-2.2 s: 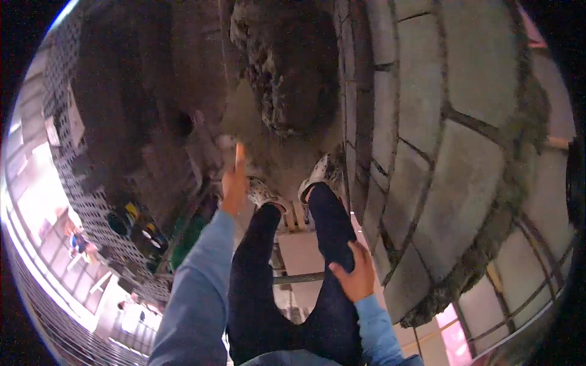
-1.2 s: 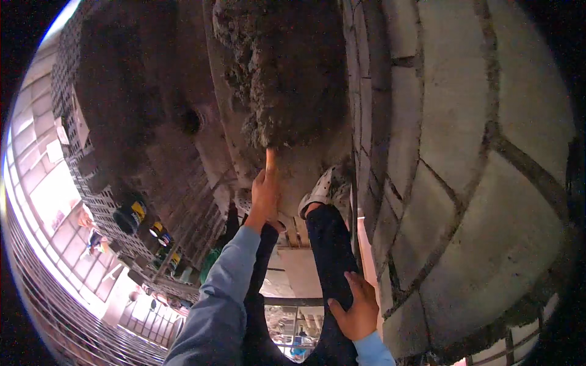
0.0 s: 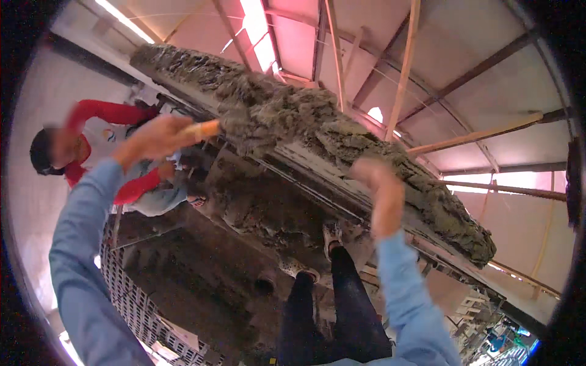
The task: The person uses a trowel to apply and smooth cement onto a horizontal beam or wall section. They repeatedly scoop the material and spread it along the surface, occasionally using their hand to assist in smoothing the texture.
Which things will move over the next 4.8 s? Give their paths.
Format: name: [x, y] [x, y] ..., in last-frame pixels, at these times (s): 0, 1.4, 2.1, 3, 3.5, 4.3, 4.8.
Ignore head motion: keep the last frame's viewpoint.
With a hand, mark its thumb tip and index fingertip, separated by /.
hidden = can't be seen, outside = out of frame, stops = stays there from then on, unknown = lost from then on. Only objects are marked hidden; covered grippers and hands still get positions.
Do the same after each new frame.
trowel with orange wooden handle: [233, 124] [251, 92] [265, 98] [351, 102] [342, 131] [271, 198] [254, 203]
left hand: [199, 140]/[191, 138] [206, 110]/[202, 91] [215, 113]/[210, 94] [303, 109]/[293, 93] [297, 147]/[295, 122] [270, 259]/[258, 251] [259, 262]/[249, 254]
right hand: [376, 169]/[359, 163] [358, 120]/[354, 120] [354, 151]/[352, 130] [358, 207]/[343, 202] [381, 198]/[360, 189] [326, 215]/[301, 211] [281, 237]/[259, 234]

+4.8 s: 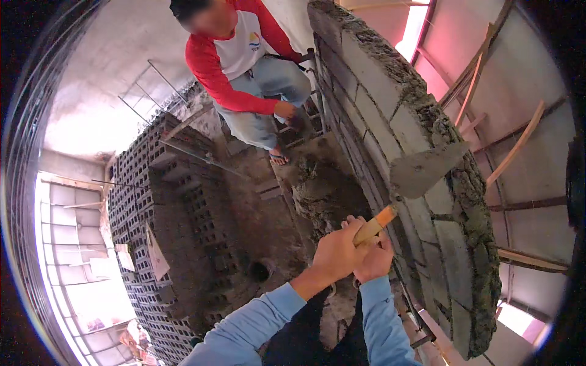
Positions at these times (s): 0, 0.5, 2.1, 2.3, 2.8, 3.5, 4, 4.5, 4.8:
trowel with orange wooden handle: [405, 186] [335, 195] [337, 262] [337, 261] [344, 257] [332, 265] [322, 257] [467, 167] [488, 185]
left hand: [372, 239]/[359, 228] [324, 241]/[315, 245] [350, 274]/[343, 275] [345, 278]/[344, 280] [348, 263]/[349, 268] [334, 281]/[337, 286] [306, 280]/[299, 283] [450, 159]/[442, 143] [478, 167]/[479, 152]
right hand: [385, 231]/[364, 218] [420, 250]/[399, 238] [394, 266]/[375, 261] [397, 266]/[379, 260] [395, 265]/[385, 254] [401, 251]/[385, 240] [415, 267]/[403, 256] [447, 248]/[442, 233] [454, 247]/[451, 232]

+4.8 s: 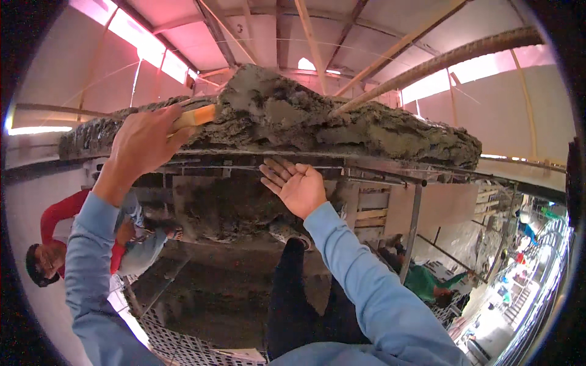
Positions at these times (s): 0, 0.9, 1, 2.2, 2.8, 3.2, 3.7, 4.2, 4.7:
trowel with orange wooden handle: [224, 106] [165, 118] [173, 127] [211, 114] [187, 131] [185, 139] [204, 122] [228, 121] [233, 197]
left hand: [184, 132]/[173, 116] [125, 163]/[114, 141] [133, 166]/[125, 144] [158, 146]/[154, 118] [134, 172]/[126, 147] [137, 185]/[126, 160] [158, 161]/[152, 135] [175, 160]/[167, 133] [240, 265]/[220, 260]
right hand: [297, 164]/[278, 158] [288, 159]/[268, 153] [289, 159]/[269, 154] [292, 160]/[272, 154] [294, 158]/[273, 153] [294, 160]/[274, 155] [298, 161]/[279, 156] [307, 162]/[288, 155] [314, 167]/[294, 167]

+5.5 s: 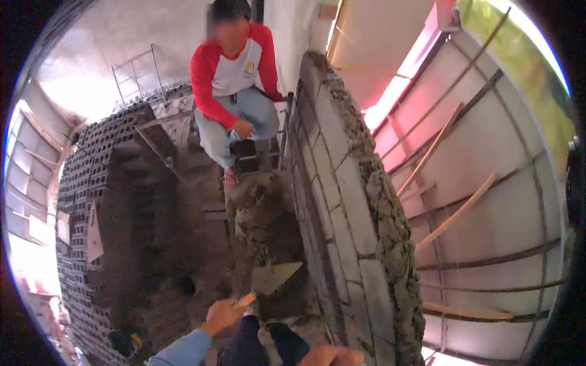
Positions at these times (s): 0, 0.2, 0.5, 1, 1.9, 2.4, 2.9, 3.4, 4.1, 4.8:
trowel with orange wooden handle: [262, 285] [263, 279] [262, 266] [282, 323] [272, 293] [273, 293] [265, 300] [283, 268] [421, 253] [420, 255]
left hand: [248, 309]/[238, 304] [250, 302]/[240, 300] [252, 289]/[244, 290] [288, 329]/[285, 334] [281, 309]/[275, 310] [279, 309]/[280, 316] [262, 316]/[264, 323] [253, 280]/[242, 284] [417, 240]/[412, 227] [414, 236]/[422, 224]
right hand: [348, 362]/outside [324, 361]/outside [303, 315]/[288, 315] [309, 316]/[296, 312] [314, 314]/[303, 308] [315, 316]/[305, 310] [312, 317]/[304, 313] [325, 310]/[316, 301] [373, 301]/[369, 289] [378, 302]/[377, 291]

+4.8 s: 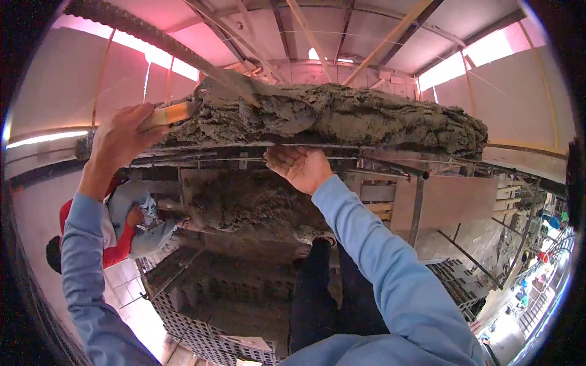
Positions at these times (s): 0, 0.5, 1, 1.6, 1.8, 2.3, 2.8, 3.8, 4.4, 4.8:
trowel with orange wooden handle: [209, 101] [168, 114] [193, 172] [192, 147] [195, 141] [204, 176] [230, 148] [199, 153] [178, 140] [157, 156]
left hand: [161, 132]/[148, 116] [129, 152]/[119, 136] [163, 215]/[152, 202] [159, 191]/[145, 182] [162, 191]/[148, 179] [176, 213]/[163, 199] [190, 182]/[179, 166] [172, 199]/[154, 192] [160, 199]/[144, 191] [136, 210]/[122, 201]
right hand: [298, 147]/[278, 147] [304, 143]/[285, 141] [307, 138]/[290, 130] [305, 136]/[288, 129] [304, 137]/[286, 130] [304, 144]/[288, 139] [306, 146]/[290, 141] [316, 143]/[302, 138] [315, 141]/[301, 136] [307, 144]/[292, 140]

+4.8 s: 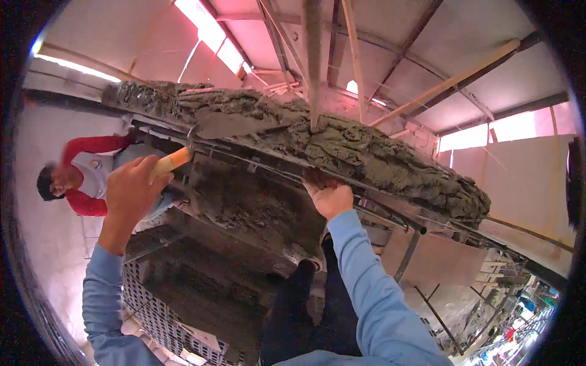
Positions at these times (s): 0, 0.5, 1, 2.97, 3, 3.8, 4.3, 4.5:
trowel with orange wooden handle: [204, 134] [237, 74] [223, 92] [324, 232] [322, 233] [272, 228] [278, 232] [293, 253]
left hand: [164, 177]/[152, 162] [201, 100]/[197, 83] [172, 116]/[173, 90] [329, 249]/[330, 255] [327, 249]/[328, 256] [281, 240]/[282, 244] [295, 240]/[292, 245] [307, 256]/[309, 257]
right hand: [337, 171]/[326, 164] [322, 191]/[307, 186] [322, 187]/[306, 181] [294, 234]/[297, 230] [292, 236]/[296, 233] [294, 235]/[298, 232] [300, 236]/[302, 234] [299, 234]/[301, 234]

